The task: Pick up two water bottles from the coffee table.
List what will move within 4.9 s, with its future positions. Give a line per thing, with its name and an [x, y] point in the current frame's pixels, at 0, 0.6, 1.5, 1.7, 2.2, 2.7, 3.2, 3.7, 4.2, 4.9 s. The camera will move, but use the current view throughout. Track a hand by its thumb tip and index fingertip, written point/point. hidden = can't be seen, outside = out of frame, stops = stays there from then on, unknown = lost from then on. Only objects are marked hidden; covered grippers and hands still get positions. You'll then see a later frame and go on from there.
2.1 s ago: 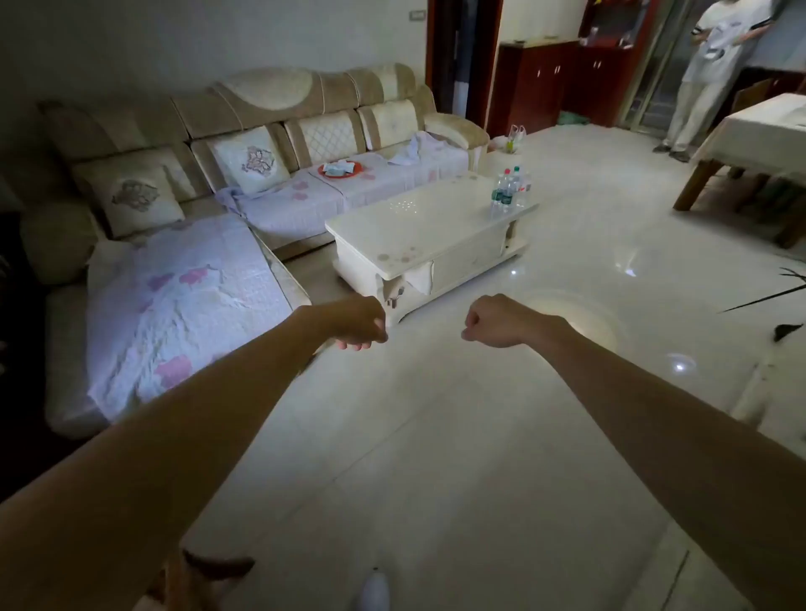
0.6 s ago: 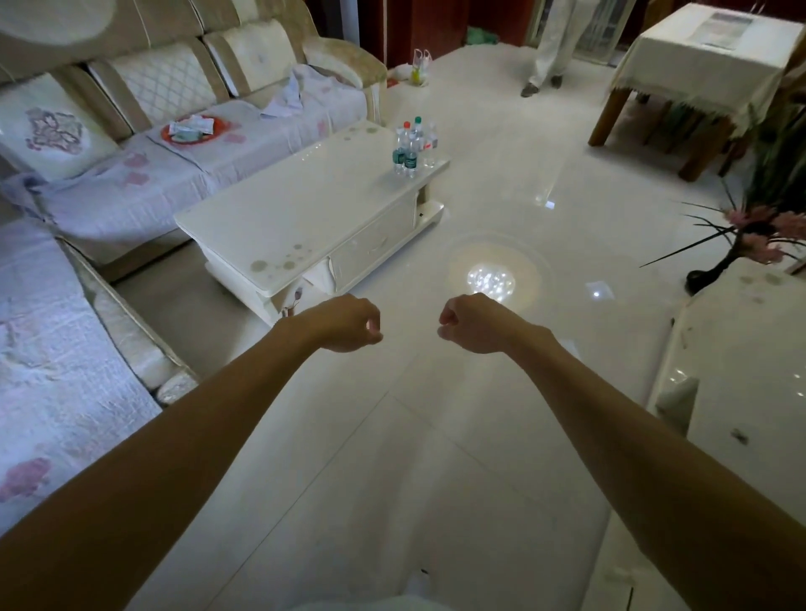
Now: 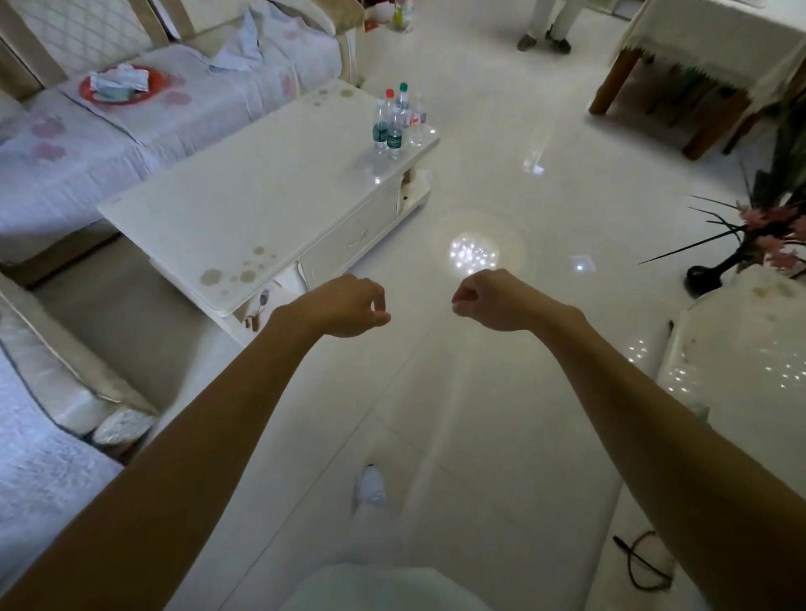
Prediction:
left hand: [392, 314]/[382, 311] [418, 200]/[410, 204] [444, 100]/[436, 107] [436, 86]/[430, 94] [432, 47]/[428, 56] [438, 28]/[434, 38] [414, 34]/[411, 45] [402, 73]/[399, 78] [410, 122]/[390, 127] [408, 127]/[390, 125]
right hand: [455, 304]/[454, 304] [465, 195]/[468, 202] [478, 100]/[482, 111] [465, 86]/[467, 95] [454, 48]/[455, 56] [454, 29]/[452, 36] [430, 35]/[428, 42] [424, 70]/[423, 77] [425, 111]/[426, 106] [422, 116]/[420, 108]

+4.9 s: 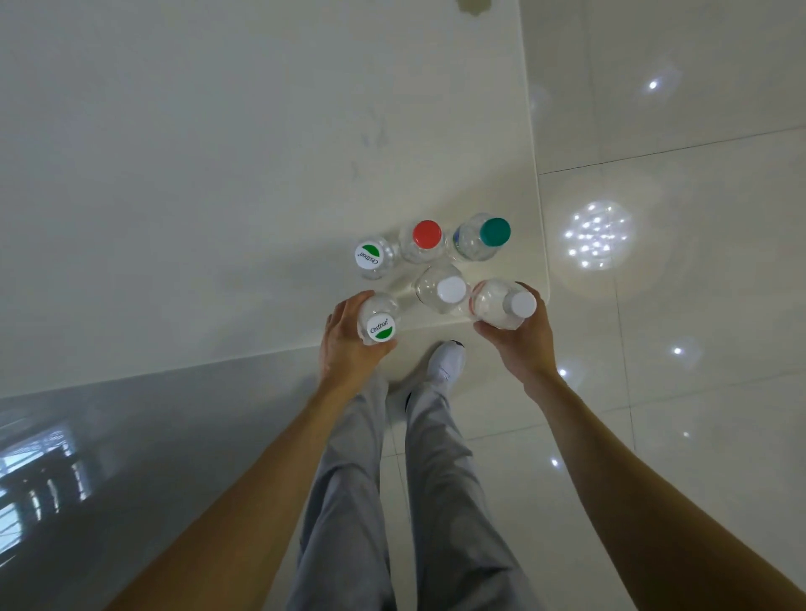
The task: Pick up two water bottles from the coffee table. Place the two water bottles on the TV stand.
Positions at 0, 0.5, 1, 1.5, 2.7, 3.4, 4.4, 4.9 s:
clear bottle with green label and white-green cap: [377, 319] [379, 358] [338, 436] outside hidden hidden outside hidden
clear bottle with red-white label and white cap: [500, 304] [504, 342] [516, 402] [538, 511] hidden hidden hidden hidden
left hand: [397, 344]/[372, 295] [403, 400]/[361, 321] [395, 511]/[302, 396] outside unknown
right hand: [475, 326]/[505, 287] [472, 373]/[505, 321] [470, 487]/[501, 395] outside/[565, 456] unknown

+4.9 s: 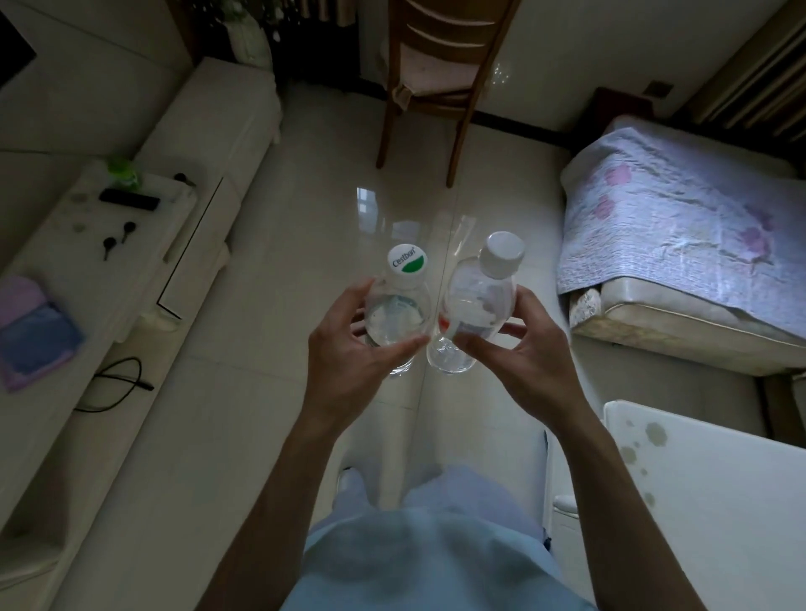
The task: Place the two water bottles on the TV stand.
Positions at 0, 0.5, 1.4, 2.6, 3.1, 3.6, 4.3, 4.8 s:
clear bottle with green label and white-green cap: [398, 315] [419, 177] [338, 3] outside outside outside [170, 51] [171, 81]
clear bottle with red-white label and white cap: [476, 304] [476, 164] [380, 13] outside outside outside [188, 50] [183, 70]
left hand: [429, 338]/[389, 286] [443, 197]/[405, 168] [363, 20]/[330, 2] outside outside outside [191, 52]/[167, 60] [186, 82]/[165, 88]
right hand: [456, 336]/[486, 284] [467, 189]/[475, 156] [377, 33]/[379, 6] outside outside outside [194, 53]/[181, 51] [188, 77]/[181, 70]

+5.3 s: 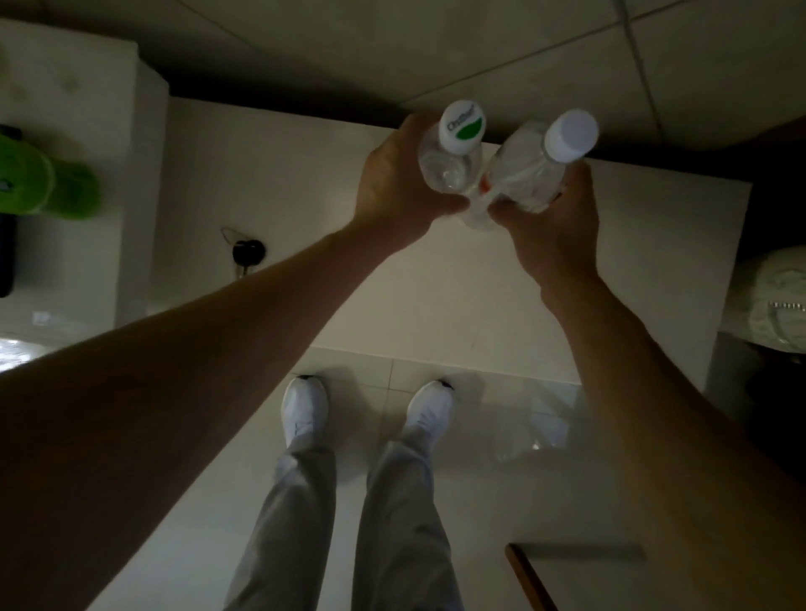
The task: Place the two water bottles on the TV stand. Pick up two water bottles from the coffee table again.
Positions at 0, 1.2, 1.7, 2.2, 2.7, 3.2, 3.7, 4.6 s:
clear bottle with green label and white-green cap: [451, 156] [435, 178] [435, 178] [435, 178] [435, 178] [435, 178] hidden hidden
clear bottle with red-white label and white cap: [525, 171] [503, 195] [503, 195] [503, 195] [503, 195] [503, 195] hidden hidden

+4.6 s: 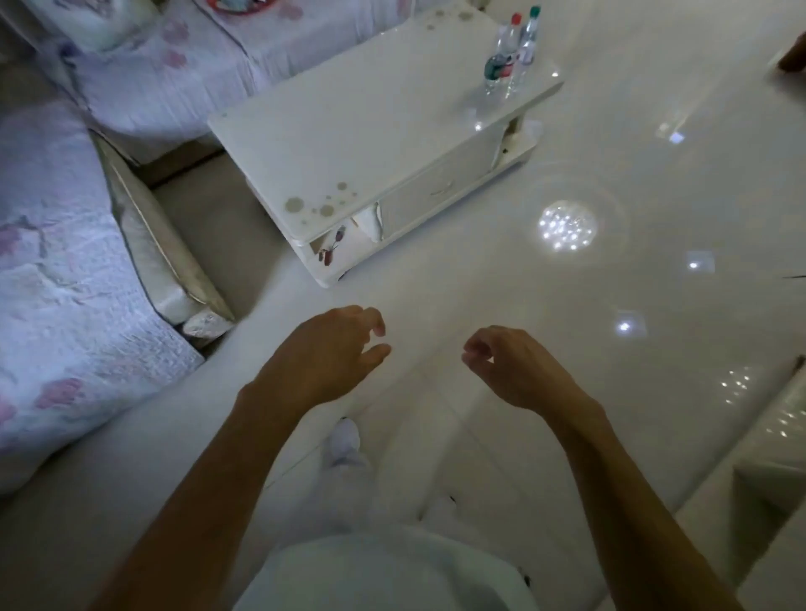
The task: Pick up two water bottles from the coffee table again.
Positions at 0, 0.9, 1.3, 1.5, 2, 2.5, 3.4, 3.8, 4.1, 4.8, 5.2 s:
left hand: [394, 345]/[385, 330] [345, 160]/[344, 159] [453, 88]/[444, 90] [494, 61]/[485, 64] [493, 16]/[486, 23] outside outside outside outside/[504, 0] [511, 50]/[490, 46] [513, 40]/[495, 39]
right hand: [465, 349]/[468, 349] [407, 172]/[415, 177] [498, 99]/[502, 108] [532, 67]/[533, 78] [534, 24]/[537, 38] outside outside outside [549, 4]/[547, 11] [526, 51]/[531, 43] [523, 50]/[529, 44]

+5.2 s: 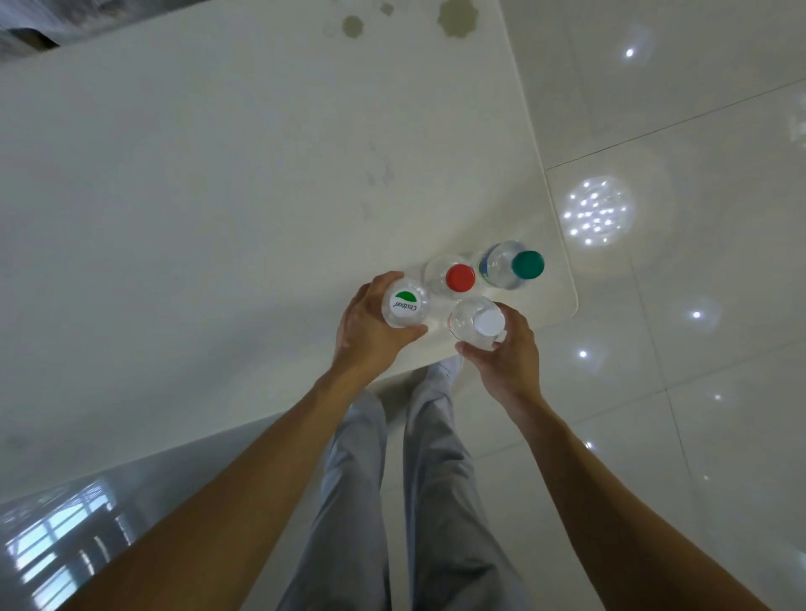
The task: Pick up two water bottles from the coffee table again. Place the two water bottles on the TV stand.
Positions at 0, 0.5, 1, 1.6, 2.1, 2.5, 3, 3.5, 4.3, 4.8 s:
small clear bottle with green label and white-green cap: [405, 304] [358, 345] [290, 514] outside outside outside outside outside outside outside
clear bottle with pale label and white cap: [477, 322] [475, 348] [455, 433] outside outside outside outside outside outside outside
left hand: [428, 326]/[399, 276] [383, 404]/[341, 307] outside/[251, 509] outside outside outside outside outside outside outside
right hand: [453, 338]/[489, 303] [440, 388]/[498, 321] [419, 579]/[472, 412] outside outside outside outside outside outside outside

